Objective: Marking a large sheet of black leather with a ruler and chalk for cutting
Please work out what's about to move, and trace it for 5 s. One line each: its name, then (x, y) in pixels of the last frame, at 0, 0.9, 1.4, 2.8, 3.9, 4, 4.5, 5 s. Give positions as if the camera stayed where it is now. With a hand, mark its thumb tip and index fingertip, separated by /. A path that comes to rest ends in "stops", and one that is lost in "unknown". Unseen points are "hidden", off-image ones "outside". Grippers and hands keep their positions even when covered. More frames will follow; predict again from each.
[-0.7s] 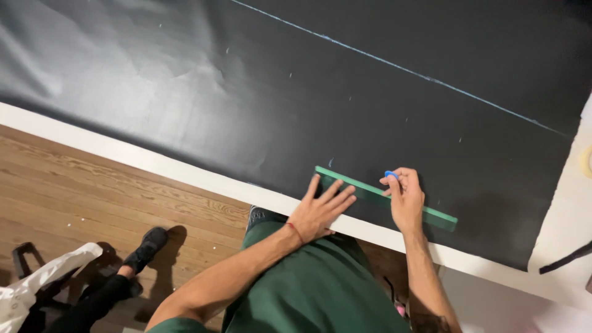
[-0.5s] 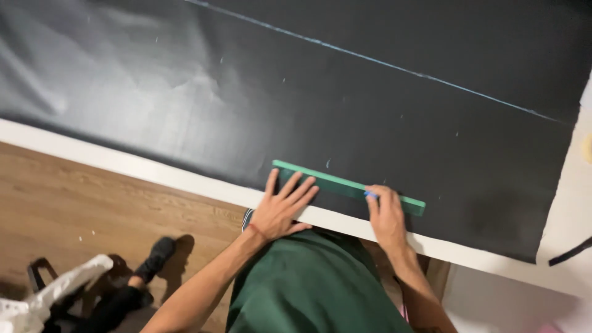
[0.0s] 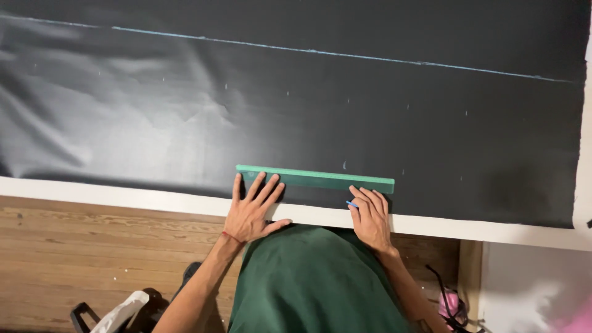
green plastic ruler: (315, 179) (299, 174) (300, 174) (288, 171) (283, 171) (283, 170) (277, 171) (276, 171)
blue tailor's chalk: (352, 203) (350, 200) (349, 200) (287, 159) (261, 149) (243, 150) (227, 152) (220, 148)
left hand: (290, 222)/(285, 184) (276, 214)/(271, 180) (274, 213)/(271, 179) (269, 210)/(264, 176) (266, 209)/(262, 176) (265, 208)/(261, 176) (261, 207)/(257, 173) (261, 207)/(257, 174)
right hand: (348, 204)/(352, 202) (347, 201)/(350, 199) (346, 201)/(349, 199) (290, 163)/(288, 158) (266, 150)/(265, 143) (246, 154)/(244, 147) (230, 155)/(227, 149) (220, 154)/(220, 148)

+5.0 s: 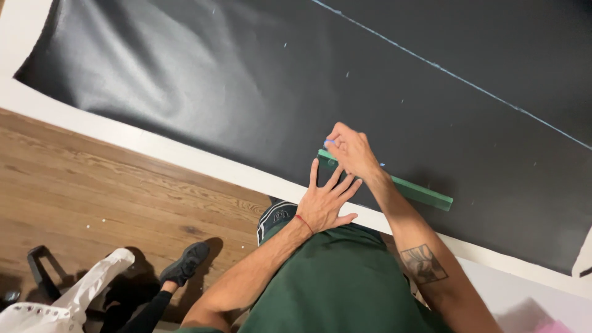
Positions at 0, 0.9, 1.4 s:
green plastic ruler: (387, 181) (386, 197) (382, 204)
blue tailor's chalk: (329, 142) (458, 171) (432, 169)
left hand: (359, 212)/(362, 179) (355, 219)/(360, 193) (346, 221)/(348, 203)
right hand: (329, 148)/(329, 141) (458, 170)/(457, 167) (433, 172)/(432, 168)

